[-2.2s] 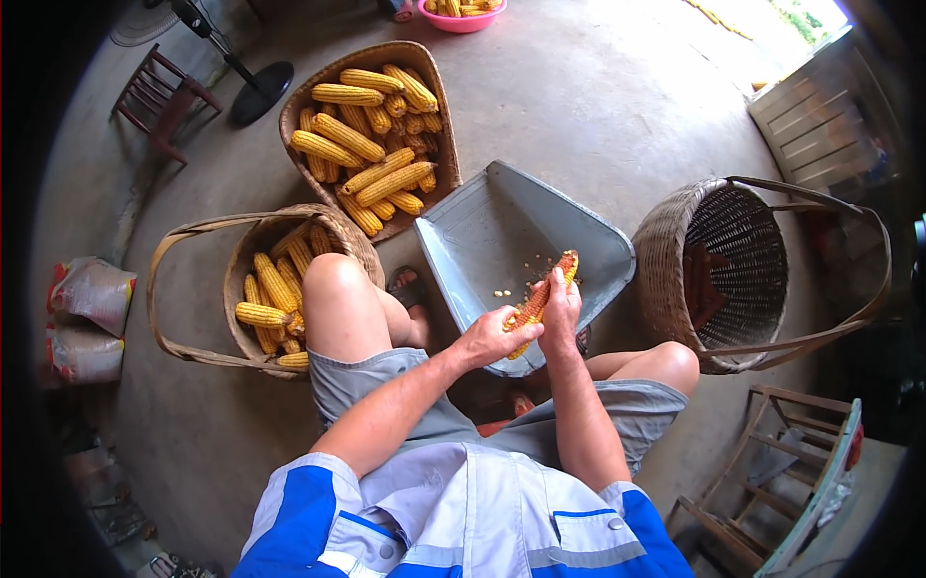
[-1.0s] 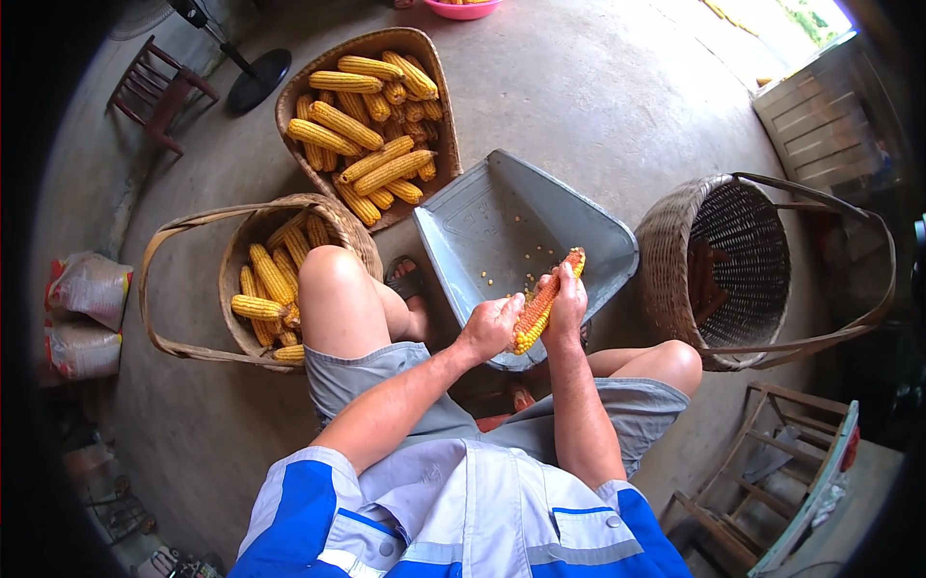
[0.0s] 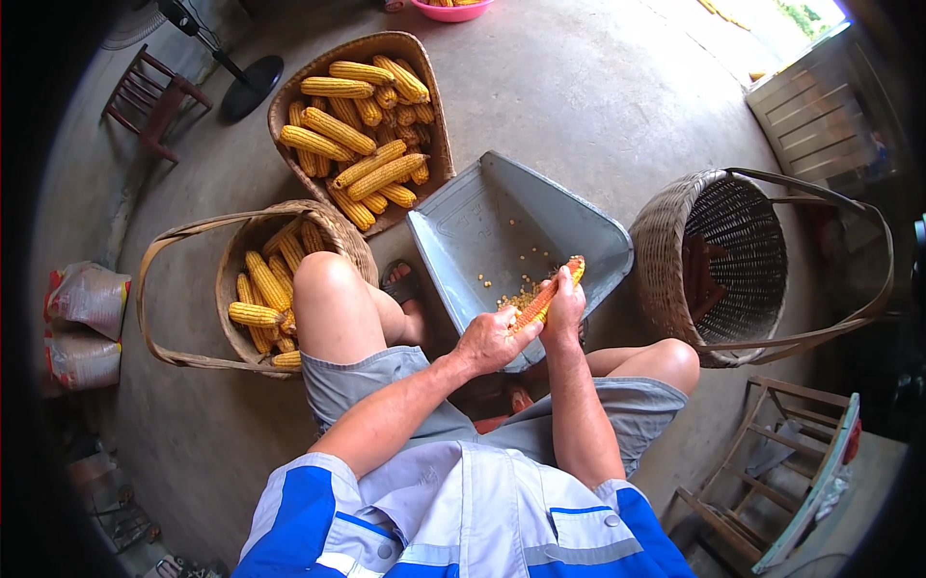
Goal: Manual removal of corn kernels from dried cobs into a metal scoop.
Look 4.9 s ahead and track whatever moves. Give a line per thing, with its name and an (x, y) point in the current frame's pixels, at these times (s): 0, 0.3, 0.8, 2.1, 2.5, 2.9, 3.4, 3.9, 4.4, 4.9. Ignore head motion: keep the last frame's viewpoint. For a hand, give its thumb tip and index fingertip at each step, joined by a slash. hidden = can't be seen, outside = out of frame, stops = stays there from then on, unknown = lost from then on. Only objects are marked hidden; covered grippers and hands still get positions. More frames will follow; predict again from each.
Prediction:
dried corn cob with red core: (546, 298) (543, 300) (539, 298) (519, 282) (518, 283) (519, 282) (513, 286) (509, 295) stops
left hand: (539, 330)/(519, 326) (521, 307)/(514, 319) (533, 316)/(522, 325) (519, 289)/(521, 301) (518, 281)/(518, 296) (508, 276)/(516, 288) (496, 268)/(507, 282) (499, 269)/(501, 284) (500, 262)/(501, 281) (496, 256)/(505, 274)
right hand: (567, 268)/(557, 275) (562, 267)/(553, 274) (564, 262)/(544, 273) (511, 318)/(518, 302) (506, 323)/(518, 299) (506, 323)/(512, 310) (498, 333)/(505, 324) (494, 341)/(501, 333) (493, 347)/(506, 333) (492, 349)/(509, 330)

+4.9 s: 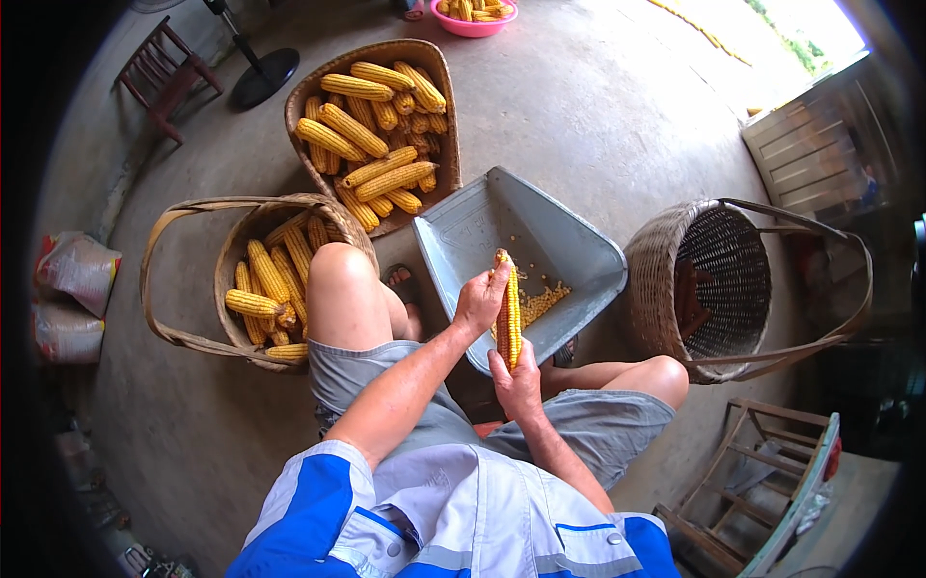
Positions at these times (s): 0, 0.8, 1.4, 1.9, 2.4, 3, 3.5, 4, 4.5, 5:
left hand: (502, 265)/(507, 284) (500, 263)/(505, 282) (499, 259)/(505, 283) (498, 260)/(507, 280) (494, 271)/(501, 286) (519, 308)/(513, 311) (498, 342)/(497, 338) (497, 353)/(493, 353) (497, 352)/(489, 345) (498, 352)/(493, 343)
right hand: (492, 354)/(509, 337) (490, 359)/(508, 341) (490, 358)/(507, 343) (491, 357)/(508, 343) (492, 355)/(506, 345) (493, 341)/(517, 312) (528, 286)/(518, 293) (506, 289)/(497, 293) (509, 288)/(501, 297) (511, 290)/(504, 294)

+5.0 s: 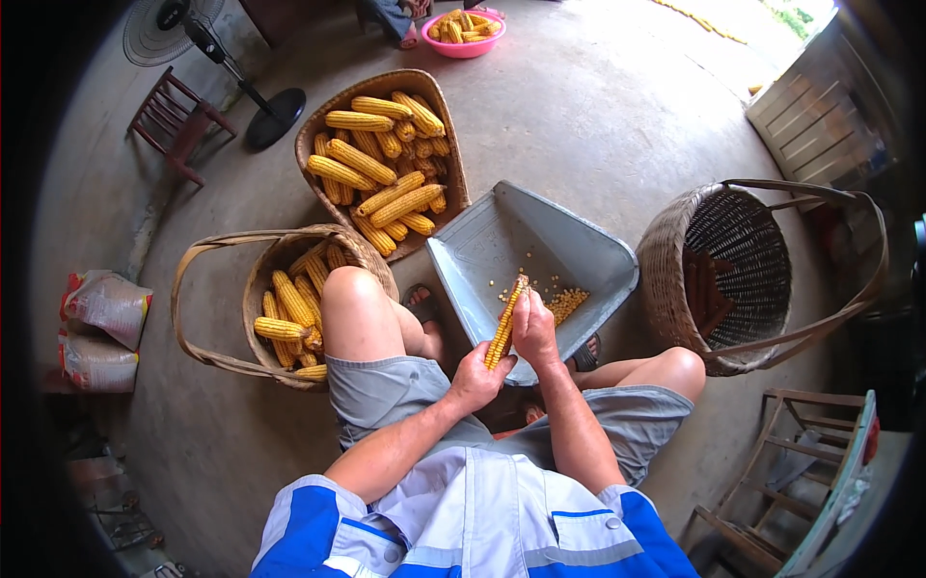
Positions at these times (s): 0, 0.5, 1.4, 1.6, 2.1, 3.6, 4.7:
dried corn cob with red core: (505, 322) (510, 320) (502, 313) (507, 314) (505, 313) (531, 330) (527, 330)
left hand: (512, 358)/(508, 351) (514, 354)/(503, 345) (510, 348)/(495, 338) (511, 351)/(495, 337) (509, 351)/(492, 334) (518, 290)/(526, 297) (514, 293)/(520, 285)
right hand: (521, 297)/(516, 302) (523, 292)/(515, 299) (527, 292)/(512, 301) (524, 291)/(513, 298) (520, 295)/(514, 292) (513, 332)/(517, 326) (512, 328)/(517, 322)

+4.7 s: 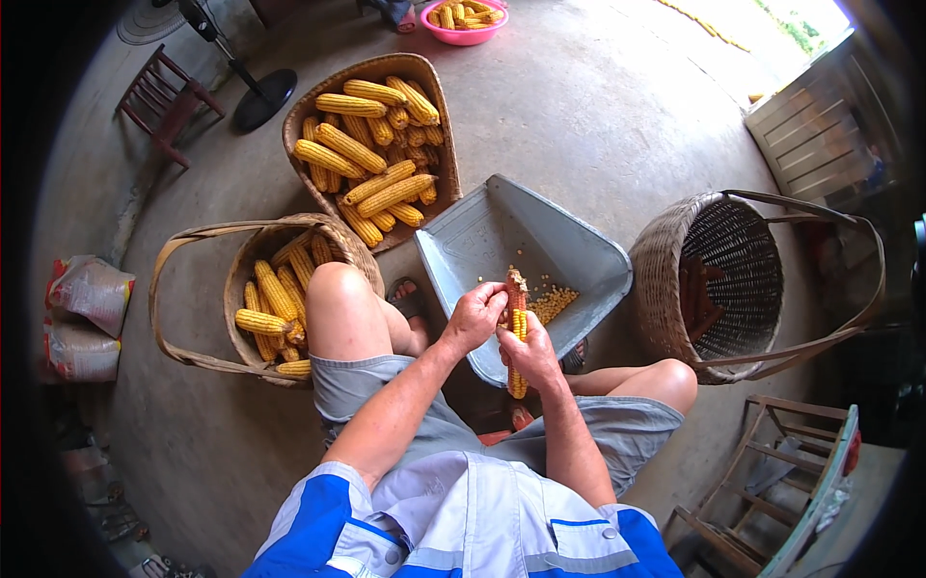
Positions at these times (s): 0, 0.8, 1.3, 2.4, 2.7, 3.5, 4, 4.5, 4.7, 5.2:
dried corn cob with red core: (517, 332) (518, 321) (505, 313) (498, 300) (503, 299) (509, 306) (499, 295) (505, 298) (504, 296) (505, 289)
left hand: (504, 294)/(510, 285) (511, 366)/(492, 346) (502, 363)/(496, 354) (505, 344)/(495, 334) (511, 347)/(489, 330) (506, 355)/(504, 340) (509, 342)/(499, 326) (514, 353)/(502, 325) (507, 353)/(508, 330) (510, 342)/(500, 300)
right hand: (501, 330)/(507, 323) (524, 295)/(528, 314) (521, 297)/(512, 307) (516, 295)/(510, 301) (494, 304)/(512, 319) (505, 309)/(504, 318) (515, 298)/(519, 300) (495, 316)/(500, 324) (504, 312)/(502, 322) (490, 317)/(501, 324)

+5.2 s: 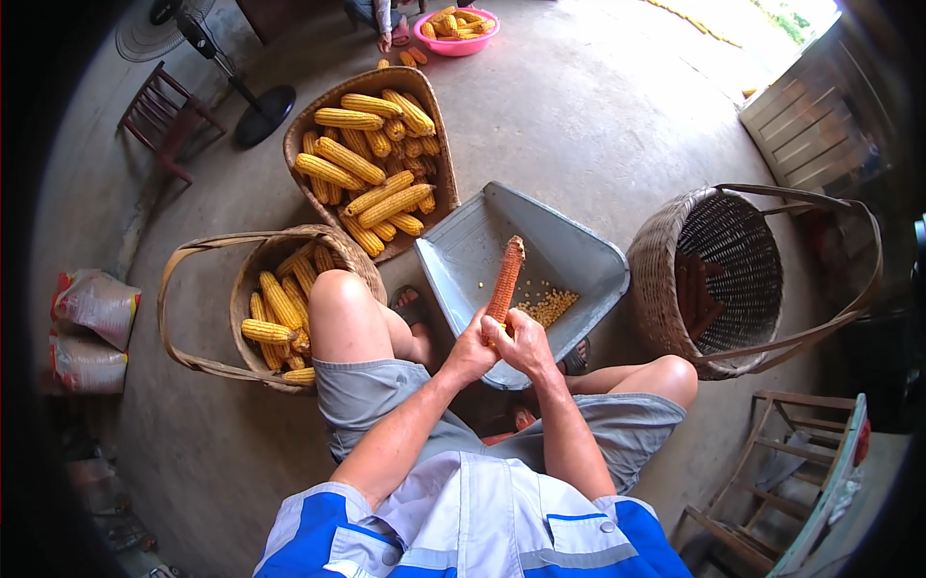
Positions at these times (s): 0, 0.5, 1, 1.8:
dried corn cob with red core: (503, 292) (503, 290) (504, 286) (539, 309)
left hand: (511, 344)/(499, 303) (507, 345)/(487, 318) (511, 344)/(509, 316) (525, 341)/(514, 331)
right hand: (490, 320)/(501, 327) (490, 314)/(499, 331) (509, 308)/(506, 317) (541, 292)/(542, 294)

